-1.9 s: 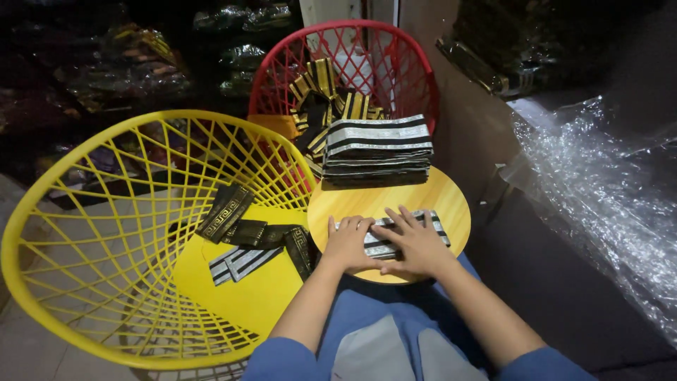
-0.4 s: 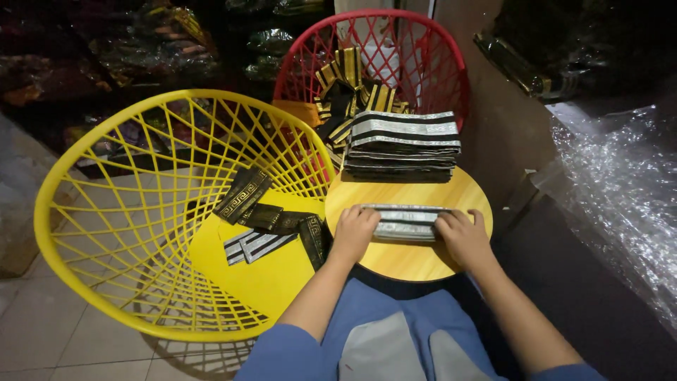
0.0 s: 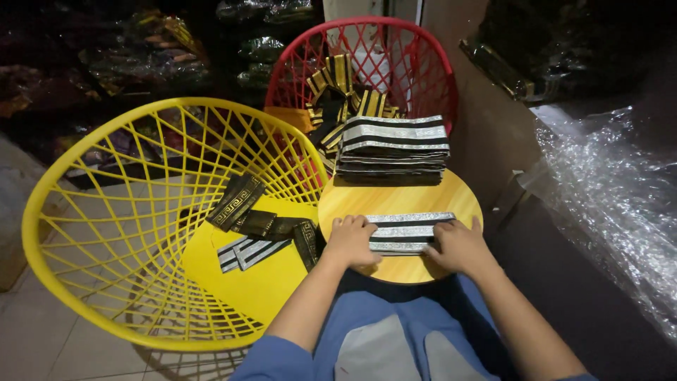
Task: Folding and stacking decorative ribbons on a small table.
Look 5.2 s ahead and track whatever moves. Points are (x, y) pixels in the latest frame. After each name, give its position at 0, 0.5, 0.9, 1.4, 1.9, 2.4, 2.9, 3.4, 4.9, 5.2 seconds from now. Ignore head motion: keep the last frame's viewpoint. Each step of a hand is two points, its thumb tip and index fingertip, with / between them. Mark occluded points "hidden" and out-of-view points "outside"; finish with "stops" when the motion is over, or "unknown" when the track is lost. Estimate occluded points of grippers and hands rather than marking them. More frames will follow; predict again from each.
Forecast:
silver and black striped ribbon: (404, 234) (401, 231) (400, 235) (399, 236) (399, 235) (399, 204) (395, 138) (389, 142) (384, 153) (384, 152)
left hand: (374, 252)/(377, 227) (392, 232)/(386, 208) (390, 239)/(376, 212) (390, 261)/(377, 213) (372, 236)/(344, 206) (365, 202)/(352, 187) (348, 138)/(341, 128) (350, 136)/(335, 123) (379, 148)/(369, 130) (379, 148)/(369, 130)
right hand: (429, 253)/(433, 226) (396, 233)/(395, 211) (412, 247)/(416, 214) (418, 261)/(416, 220) (432, 239)/(456, 213) (437, 206)/(443, 197) (440, 130)/(461, 115) (430, 131)/(447, 117) (395, 151)/(398, 134) (395, 150)/(398, 134)

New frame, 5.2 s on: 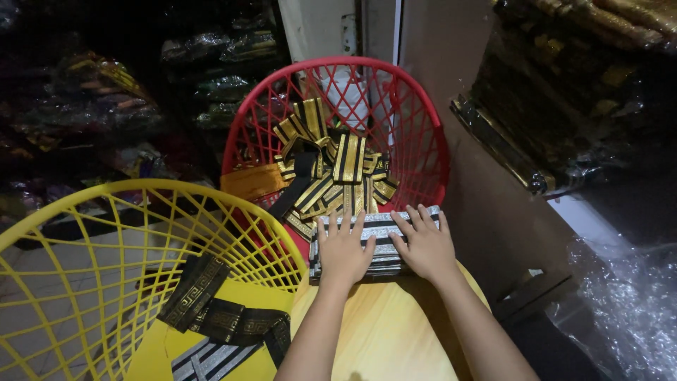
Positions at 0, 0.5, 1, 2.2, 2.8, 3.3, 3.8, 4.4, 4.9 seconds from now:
silver and black striped ribbon: (380, 228) (380, 220) (391, 209) stops
silver and black striped ribbon: (209, 360) (209, 360) (209, 360) (209, 360) (209, 360) (209, 360) (213, 334) (195, 348) (249, 304)
left hand: (373, 236)/(361, 210) (375, 230)/(358, 207) (390, 287)/(383, 251) (371, 346)/(350, 308) (270, 353)/(243, 329) (235, 354)/(224, 331) (228, 346)/(212, 331) (243, 328)/(223, 325) (244, 336)/(238, 310)
right hand: (393, 235)/(395, 212) (391, 230)/(399, 207) (399, 269)/(409, 236) (375, 354)/(382, 314) (286, 375)/(273, 333) (248, 353)/(237, 337) (256, 337)/(250, 325) (234, 328)/(240, 317) (299, 289)/(297, 284)

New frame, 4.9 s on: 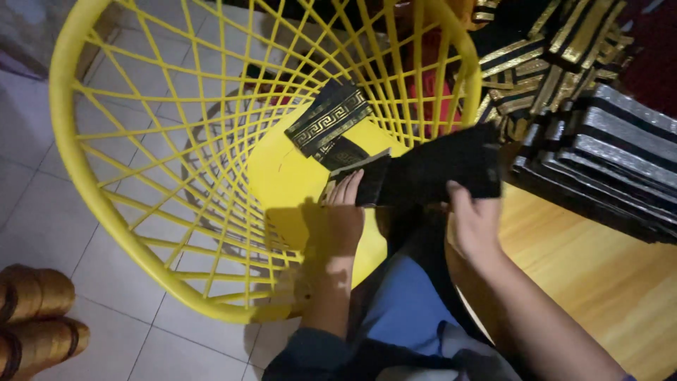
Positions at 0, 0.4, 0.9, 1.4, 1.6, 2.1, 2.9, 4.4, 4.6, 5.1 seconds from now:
silver and black striped ribbon: (397, 178) (449, 210) (473, 239) (498, 233) (505, 224) (503, 234) outside outside outside (665, 318)
left hand: (356, 200)/(360, 171) (392, 220)/(383, 196) (361, 190)/(364, 187) (331, 150)/(345, 146) (325, 136)/(332, 146) (225, 127)/(238, 123) (294, 88)/(284, 76) outside outside (539, 268)/(593, 250)
right hand: (454, 184)/(452, 177) (548, 238)/(551, 231) (645, 296)/(648, 282) outside outside outside outside unknown

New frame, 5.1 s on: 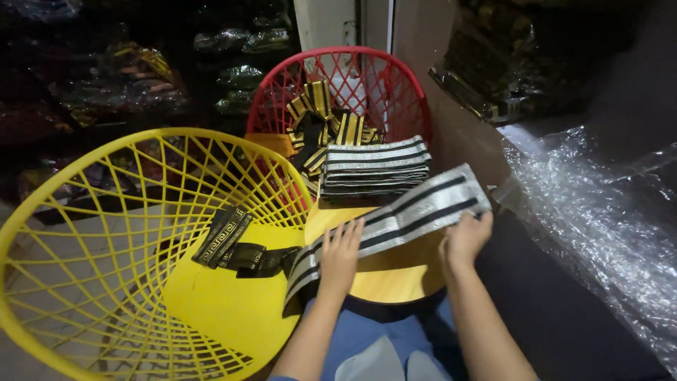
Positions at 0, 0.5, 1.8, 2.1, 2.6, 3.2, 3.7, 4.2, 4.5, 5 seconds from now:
silver and black striped ribbon: (386, 226) (387, 250) (385, 250) (381, 251) (379, 261) (384, 273) (391, 271) (383, 259) (383, 257) (382, 253)
left hand: (352, 245)/(359, 219) (270, 266)/(275, 251) (343, 255)/(341, 232) (364, 271)/(364, 251) (373, 286)/(365, 251) (371, 302)/(370, 259) (353, 280)/(360, 272) (351, 252)/(338, 233) (379, 261)/(371, 238) (380, 261)/(363, 235)
right hand: (465, 209)/(469, 204) (510, 243)/(514, 235) (382, 267)/(382, 259) (386, 277)/(386, 272) (389, 291)/(381, 248) (400, 303)/(392, 259) (425, 280)/(416, 264) (418, 252)/(433, 235) (391, 262)/(389, 239) (388, 262)/(395, 237)

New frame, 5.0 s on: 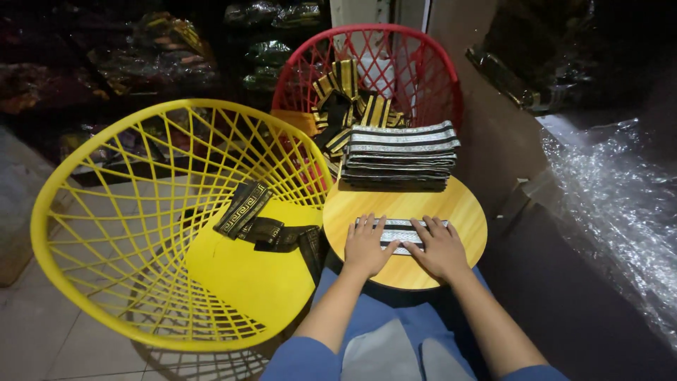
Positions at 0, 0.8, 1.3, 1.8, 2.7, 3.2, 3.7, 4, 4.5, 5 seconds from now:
silver and black striped ribbon: (400, 235) (401, 237) (401, 235) (400, 230) (401, 211) (402, 144) (390, 140) (387, 131) (392, 134) (392, 134)
left hand: (398, 242)/(382, 215) (398, 243)/(381, 218) (396, 242)/(380, 216) (394, 242)/(377, 213) (376, 224)/(346, 193) (367, 161)/(364, 148) (370, 156)/(361, 142) (362, 165)/(350, 140) (304, 231)/(283, 212) (306, 272)/(300, 272)
right hand: (406, 244)/(414, 219) (406, 244)/(421, 218) (412, 235)/(422, 216) (415, 236)/(428, 216) (436, 221)/(443, 209) (441, 152)/(459, 146) (417, 152)/(425, 142) (409, 156)/(418, 137) (307, 230)/(299, 212) (303, 244)/(305, 245)

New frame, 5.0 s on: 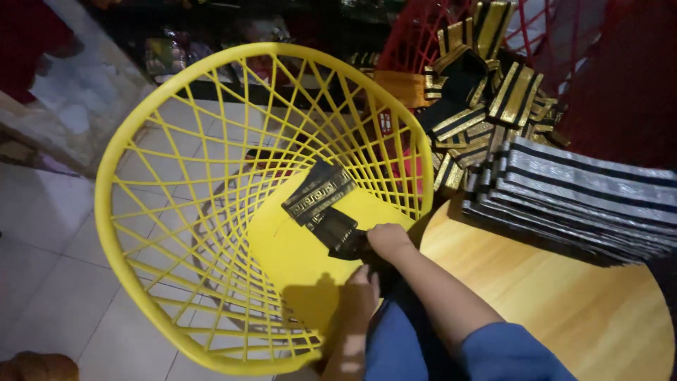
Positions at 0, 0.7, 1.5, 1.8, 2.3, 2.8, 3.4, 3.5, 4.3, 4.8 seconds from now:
black ribbon with gold key pattern: (334, 226) (293, 235) (302, 244) stops
left hand: (375, 274)/(367, 269) (332, 273)/(324, 249) (435, 155)/(441, 141) (446, 161)/(452, 145) (444, 153)/(440, 135) (546, 183)/(549, 141) (543, 186)/(543, 147) (546, 186)/(540, 149) (456, 153)/(468, 158) (509, 133)/(481, 102)
right hand: (377, 240)/(378, 239) (350, 264)/(340, 244) outside/(641, 184) (607, 212)/(581, 200) (665, 207)/(647, 187) (557, 178)/(565, 151) (555, 180)/(566, 152) (556, 181)/(572, 156) (640, 185)/(597, 182) (654, 167)/outside

